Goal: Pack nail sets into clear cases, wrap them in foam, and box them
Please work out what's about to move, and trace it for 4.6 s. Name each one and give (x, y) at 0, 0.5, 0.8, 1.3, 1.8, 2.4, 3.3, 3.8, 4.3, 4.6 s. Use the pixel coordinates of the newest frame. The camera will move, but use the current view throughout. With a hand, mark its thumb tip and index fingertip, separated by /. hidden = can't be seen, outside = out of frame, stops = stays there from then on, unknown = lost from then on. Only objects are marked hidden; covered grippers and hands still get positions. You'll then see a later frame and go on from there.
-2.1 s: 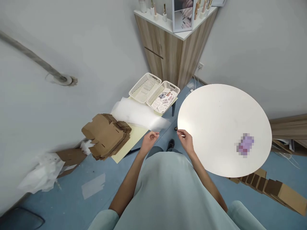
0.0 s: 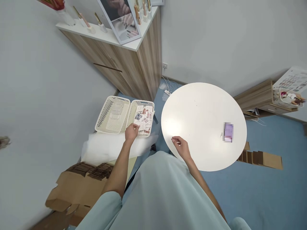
white card of purple press-on nails: (137, 127) (169, 130) (171, 134) (170, 138) (173, 135) (174, 138) (171, 138) (175, 145) (176, 141) (172, 137)
left hand: (139, 125)/(138, 127) (166, 130)/(163, 132) (169, 134)/(172, 132) (174, 137)/(171, 131) (170, 135)/(167, 131) (173, 139)/(173, 133) (168, 138)/(165, 132) (174, 144)/(174, 141) (175, 142)/(171, 141) (171, 139)/(169, 138)
right hand: (173, 139)/(171, 139) (175, 133)/(173, 137) (177, 137)/(174, 143) (171, 143)/(171, 144) (179, 140)/(178, 143) (177, 142)/(176, 143) (176, 145)/(176, 140) (171, 154)/(173, 137) (174, 146)/(174, 135) (172, 141)/(172, 133)

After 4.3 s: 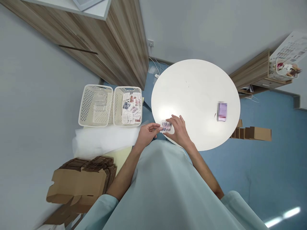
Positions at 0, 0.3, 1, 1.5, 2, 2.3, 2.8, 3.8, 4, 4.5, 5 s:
clear hinged plastic case: hidden hidden hidden hidden hidden hidden hidden (158, 123) (169, 132) (180, 131) (177, 135)
left hand: (164, 128)/(161, 127) (162, 125)/(160, 124) (145, 124)/(145, 122) (137, 126)/(140, 124) (98, 105)/(92, 100) (101, 92)/(89, 88) (98, 90)/(87, 88) (156, 127)/(148, 113) (165, 131)/(168, 121) (182, 139)/(178, 121) (179, 141)/(178, 127)
right hand: (165, 132)/(164, 120) (164, 128)/(163, 119) (159, 124)/(160, 116) (140, 122)/(140, 116) (136, 122)/(137, 119) (134, 123)/(135, 119) (135, 123)/(136, 119) (159, 131)/(160, 115) (173, 143)/(169, 121) (181, 140)/(181, 124) (178, 144)/(177, 129)

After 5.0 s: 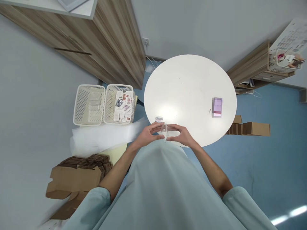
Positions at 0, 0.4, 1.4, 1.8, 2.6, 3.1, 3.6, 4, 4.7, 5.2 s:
white card of purple press-on nails: (159, 120) (159, 120) (159, 120) (159, 120) (163, 115) (150, 123) (150, 128) (150, 129) (150, 132) (151, 126)
clear hinged plastic case: (165, 132) (162, 132) (151, 125) (138, 126) (146, 124) (149, 122) (150, 121) (149, 122) (150, 127) (151, 126)
left hand: (165, 138)/(166, 124) (158, 137)/(161, 124) (147, 128)/(147, 118) (136, 131)/(134, 121) (142, 128)/(144, 121) (146, 127)/(147, 118) (147, 127)/(147, 117) (146, 128)/(148, 119) (148, 129)/(150, 121) (145, 124)/(149, 117)
right hand: (165, 140)/(165, 126) (167, 136)/(168, 128) (160, 115)/(160, 116) (160, 124)/(161, 117) (166, 117)/(168, 115) (153, 123)/(156, 121) (154, 126)/(153, 123) (155, 116)/(158, 113) (154, 116)/(157, 118) (154, 133)/(160, 133)

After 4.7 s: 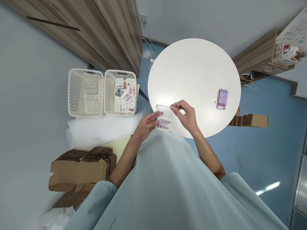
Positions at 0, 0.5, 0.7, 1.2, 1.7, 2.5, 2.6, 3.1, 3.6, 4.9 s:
white card of purple press-on nails: (164, 124) (164, 117) (165, 117) (164, 114) (162, 113) (160, 109) stops
clear hinged plastic case: (164, 118) (164, 117) (165, 117) (164, 114) (162, 113) (160, 109) stops
white foam wrapping sheet: (102, 130) (102, 130) (102, 130) (102, 130) (102, 130) (102, 130) (102, 130) (102, 130) (100, 131) (167, 99)
left hand: (160, 121)/(160, 112) (158, 115)/(159, 108) (159, 115)/(160, 106) (159, 115)/(158, 109) (158, 117)/(156, 113) (157, 112)/(155, 110) (154, 112)/(153, 110) (117, 128)/(111, 128) (116, 130)/(115, 129) (163, 116)/(155, 107)
right hand: (171, 107)/(171, 109) (168, 124)/(173, 125) (170, 124)/(173, 124) (168, 119)/(169, 124) (165, 118)/(166, 121) (163, 113)/(163, 118) (162, 113)/(163, 118) (137, 121)/(140, 124) (132, 126)/(133, 128) (178, 112)/(178, 113)

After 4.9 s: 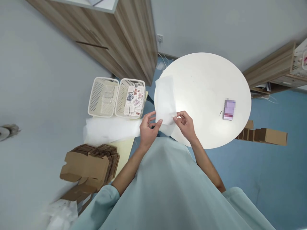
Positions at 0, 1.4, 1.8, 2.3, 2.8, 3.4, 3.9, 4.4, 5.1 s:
white foam wrapping sheet: (166, 104) (196, 105) (194, 108) (191, 112) (193, 108) (189, 102) (196, 104) (195, 106) (196, 108)
left hand: (161, 120)/(155, 112) (184, 111)/(184, 111) (184, 112)/(183, 112) (179, 94)/(175, 95) (186, 111)/(180, 115) (176, 117)/(175, 117) (180, 112)/(179, 114) (180, 118)/(178, 116) (167, 116)/(167, 109)
right hand: (174, 117)/(176, 118) (184, 114)/(182, 113) (187, 114)/(184, 114) (207, 106)/(210, 107) (205, 98)/(209, 99) (195, 103)/(197, 106) (204, 105)/(205, 109) (199, 119)/(202, 121) (202, 128)/(203, 130)

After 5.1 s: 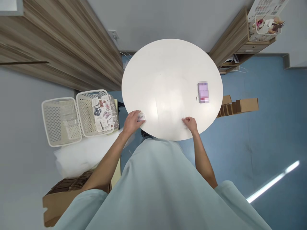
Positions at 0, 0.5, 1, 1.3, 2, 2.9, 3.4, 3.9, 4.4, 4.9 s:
white card of purple press-on nails: (141, 118) (156, 120) (168, 121) (168, 121) (165, 121) (165, 121) hidden hidden hidden hidden
clear hinged plastic case: (141, 118) (156, 120) (168, 121) (168, 121) (165, 121) (165, 121) hidden hidden hidden hidden
white foam wrapping sheet: (170, 102) (170, 102) (172, 101) (172, 101) (163, 93) stops
left hand: (144, 120)/(142, 111) (156, 125)/(157, 115) (166, 126)/(168, 117) (165, 126)/(167, 116) (164, 121)/(162, 122) (159, 121)/(159, 122) (169, 131)/(170, 122) (165, 128)/(170, 119) (165, 122)/(164, 115) (161, 113)/(156, 109)
right hand: (182, 119)/(185, 121) (184, 124)/(185, 125) (186, 126)/(185, 126) (183, 126)/(182, 127) (164, 130)/(163, 131) (169, 122)/(170, 123) (169, 121)/(170, 124) (174, 122)/(171, 116) (171, 119)/(169, 116) (169, 113)/(169, 112)

